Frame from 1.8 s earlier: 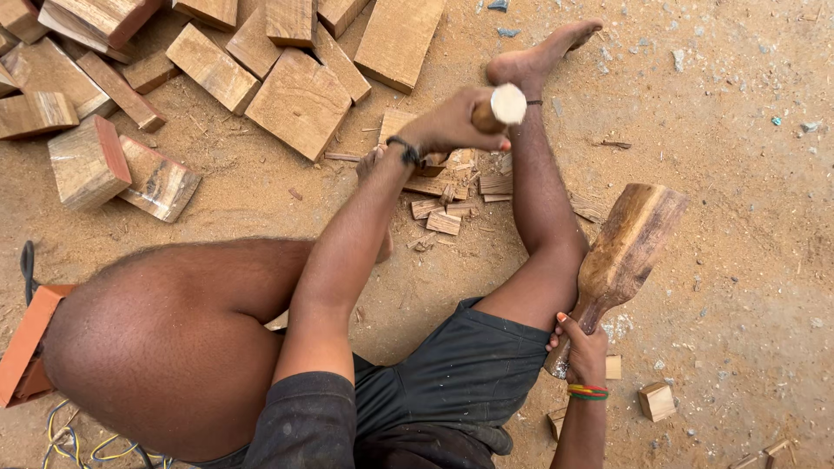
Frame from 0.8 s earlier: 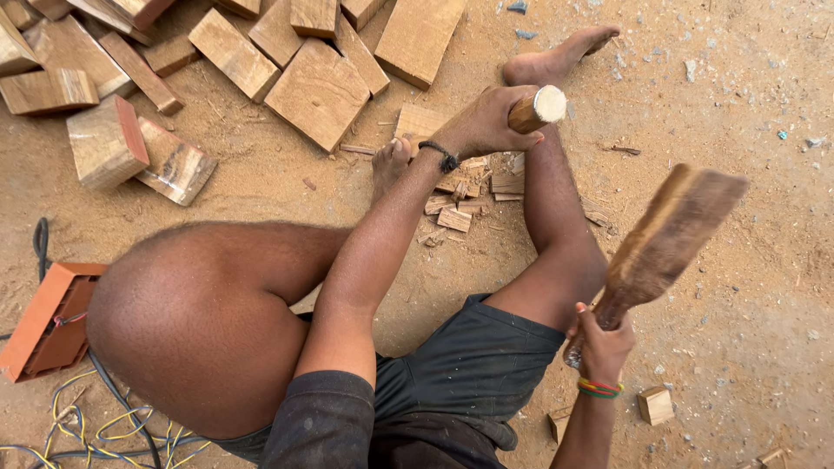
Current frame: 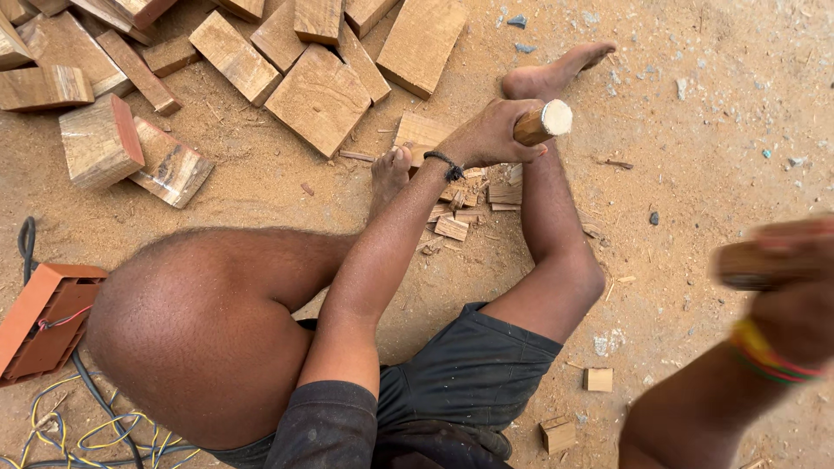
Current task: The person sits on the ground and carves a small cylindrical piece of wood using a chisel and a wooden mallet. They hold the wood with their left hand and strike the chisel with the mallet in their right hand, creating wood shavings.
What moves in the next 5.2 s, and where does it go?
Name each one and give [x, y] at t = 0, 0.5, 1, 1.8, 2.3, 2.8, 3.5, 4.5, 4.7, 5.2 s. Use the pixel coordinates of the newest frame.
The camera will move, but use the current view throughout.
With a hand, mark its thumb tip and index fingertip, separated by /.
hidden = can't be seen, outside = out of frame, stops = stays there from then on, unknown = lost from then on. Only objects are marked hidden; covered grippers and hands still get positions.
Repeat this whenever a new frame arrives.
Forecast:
wood-handled chisel: [528, 129] [475, 144] [486, 128] [511, 132] [508, 134] [503, 128] [510, 120] [486, 170] [474, 155] [520, 142]
wooden mallet: [788, 258] [574, 208] [603, 275] [598, 273] [620, 275] [804, 310] [602, 139] [541, 169] [577, 217] [603, 277]
left hand: [542, 158]/[546, 127] [488, 165]/[481, 143] [514, 148]/[506, 130] [525, 160]/[529, 133] [526, 160]/[530, 130] [521, 156]/[529, 123] [523, 151]/[527, 120] [495, 190]/[493, 177] [494, 170]/[491, 146] [547, 155]/[543, 137]
right hand: [698, 256]/[730, 259] [561, 283]/[584, 273] [557, 329]/[566, 338] [555, 324]/[564, 329] [563, 321]/[573, 327] [805, 292]/[830, 293] [594, 238]/[625, 234] [569, 252]/[595, 241] [560, 289]/[587, 271] [555, 324]/[562, 332]

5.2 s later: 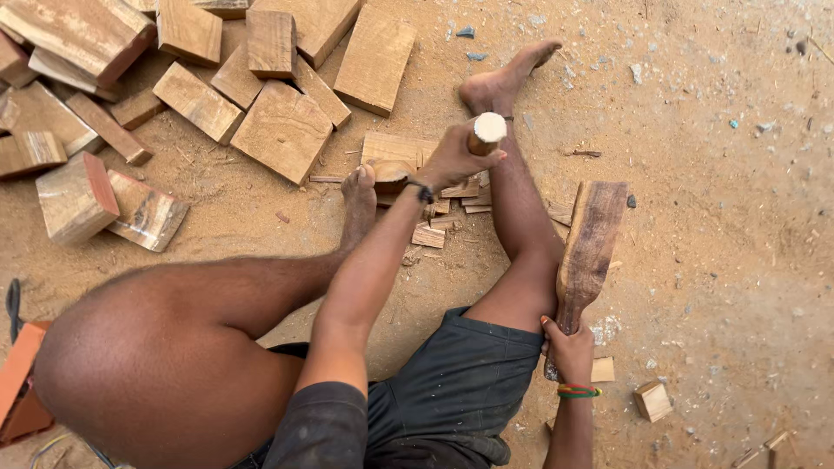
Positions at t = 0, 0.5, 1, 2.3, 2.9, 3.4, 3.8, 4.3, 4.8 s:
wood-handled chisel: [477, 146] [437, 128] [524, 119] [467, 137] [454, 131] [463, 140] [457, 129] [459, 130] [466, 135]
wooden mallet: [585, 264] [594, 272] [596, 272] [604, 268] [603, 266] [719, 263] [640, 208] [547, 143] [726, 240]
left hand: [505, 155]/[499, 137] [466, 140]/[457, 114] [551, 136]/[542, 122] [487, 154]/[488, 125] [474, 148]/[472, 121] [484, 159]/[486, 118] [476, 153]/[480, 124] [478, 155]/[478, 134] [478, 165]/[483, 138]
right hand: [545, 319]/[554, 326] [550, 322]/[555, 326] [552, 319]/[556, 325] [561, 320]/[563, 323] [557, 316]/[561, 324] [621, 284]/[629, 289] [670, 233]/[693, 233] [548, 240]/[570, 219] [674, 233]/[700, 231]

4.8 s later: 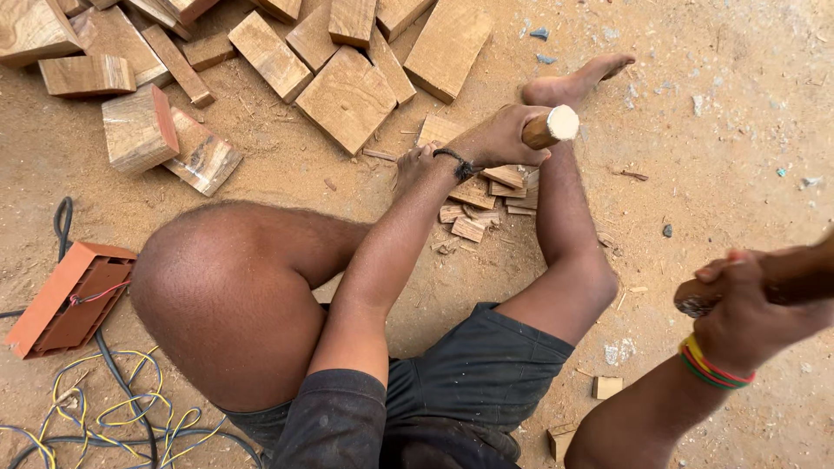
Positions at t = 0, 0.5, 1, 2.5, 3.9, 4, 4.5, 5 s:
wood-handled chisel: [536, 133] [528, 135] [488, 169] [373, 103] [411, 113] [420, 112] [430, 130] [423, 121]
wooden mallet: [798, 274] [790, 246] [608, 230] hidden hidden hidden hidden hidden
short rectangular wood chip: [468, 229] [468, 229] [468, 229] [468, 229] [458, 222] [454, 224] [442, 227] [435, 240]
narrow wood offcut: [503, 176] [503, 176] [503, 176] [503, 176] [532, 199] [551, 210] stops
left hand: [542, 164]/[551, 139] [536, 163]/[544, 138] [502, 174]/[503, 153] [415, 89]/[400, 82] [443, 101]/[428, 84] [449, 111]/[437, 91] [454, 130]/[446, 108] [443, 124]/[434, 103]
right hand: [742, 259]/[771, 261] [702, 245]/[720, 257] [576, 299]/[598, 288] [636, 311]/[653, 303] [442, 241]/[451, 200] [428, 249]/[430, 209] [430, 250]/[425, 222] [441, 259]/[432, 233]

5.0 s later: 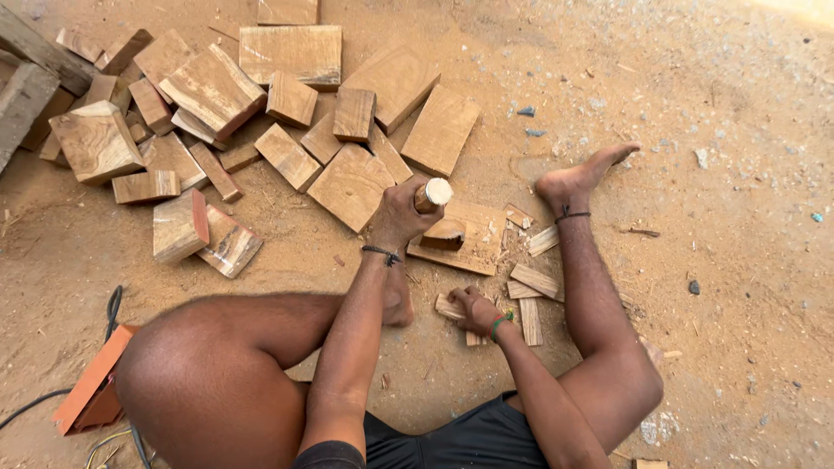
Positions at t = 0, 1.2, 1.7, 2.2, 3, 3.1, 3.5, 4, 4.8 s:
wood-handled chisel: [425, 202] [405, 193] [401, 191] [408, 201] [405, 194] [405, 192] [433, 183] [495, 229] [507, 221]
small rounded wooden workpiece: [443, 234] [436, 238] [456, 220] [502, 236] [465, 232] [463, 229] [479, 254] stops
left hand: [443, 203]/[433, 186] [429, 189]/[414, 176] [426, 186]/[409, 175] [428, 194]/[413, 182] [431, 187]/[415, 175] [433, 187]/[417, 176] [466, 176]/[449, 161] [530, 233]/[516, 209] [536, 228]/[526, 207]
right hand: [462, 325]/[453, 300] [433, 244]/[435, 220] [474, 249]/[485, 231] [514, 253]/[513, 238] [475, 252]/[475, 220] [473, 253]/[471, 218] [566, 280]/[583, 265] [579, 430]/[595, 439] [579, 426]/[568, 424]

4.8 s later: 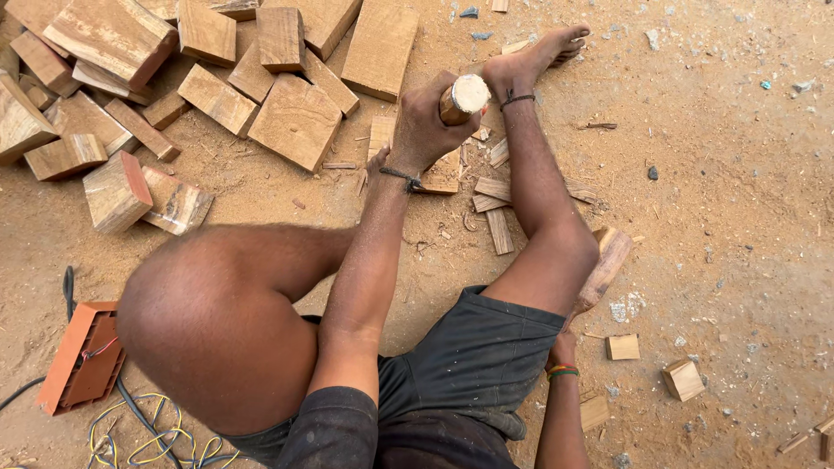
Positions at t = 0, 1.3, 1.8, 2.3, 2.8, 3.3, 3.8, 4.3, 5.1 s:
wood-handled chisel: [452, 109] [485, 119] [482, 102] [477, 113] [476, 97] [494, 93] [490, 105] [493, 108] [496, 108]
wooden mallet: [601, 271] [619, 254] [621, 255] [620, 253] [623, 248] [678, 262] [636, 200] [580, 117] [756, 244]
left hand: [483, 111]/[470, 89] [504, 133]/[505, 89] [503, 120]/[503, 92] [501, 127]/[499, 97] [500, 119]/[496, 95] [511, 119]/[513, 90] [501, 131]/[514, 92] [503, 136]/[517, 102] [505, 137]/[514, 101]
right hand: [551, 310]/[541, 312] [554, 301]/[543, 299] [558, 301]/[548, 298] [559, 298]/[548, 294] [569, 292]/[551, 287] [618, 293]/[624, 294] [820, 270]/outside [582, 199]/[608, 186] [746, 216]/[764, 220]

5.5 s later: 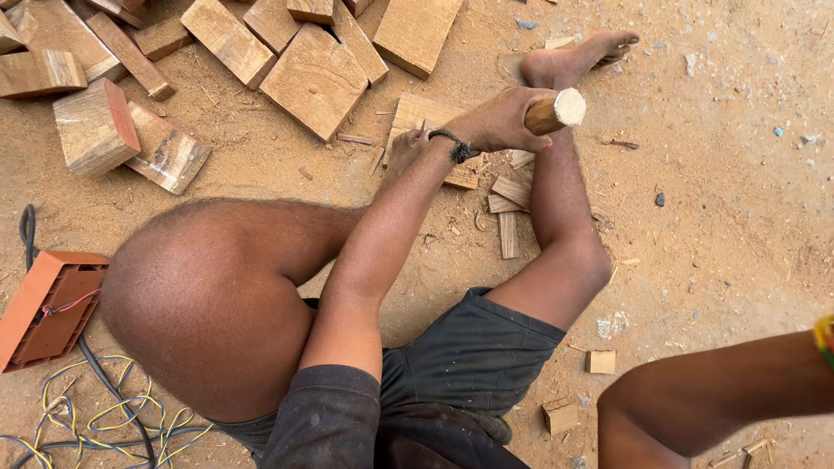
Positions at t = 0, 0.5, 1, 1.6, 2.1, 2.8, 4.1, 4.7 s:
wood-handled chisel: [540, 119] [533, 144] [517, 137] [500, 129] [484, 77] [395, 113] [527, 100] [525, 67]
wooden mallet: [699, 228] [617, 157] [772, 221] [599, 222] [654, 248] [641, 247] [652, 243] [635, 240]
small rounded wooden workpiece: [482, 144] [482, 144] [482, 144] [482, 144] [482, 144] [452, 140] hidden [462, 134]
left hand: [548, 151]/[561, 115] [530, 172]/[542, 151] [529, 170]/[541, 140] [524, 152]/[525, 124] [534, 124]/[557, 83] [442, 129]/[437, 121] [548, 118]/[549, 73] [548, 91]/[549, 49]
right hand: [788, 274]/[812, 277] [586, 247]/[615, 235] [659, 235]/[683, 231] [558, 282]/[572, 269] [605, 276]/[602, 275] [601, 272]/[596, 272] [608, 264]/[603, 266] [591, 263]/[587, 265]

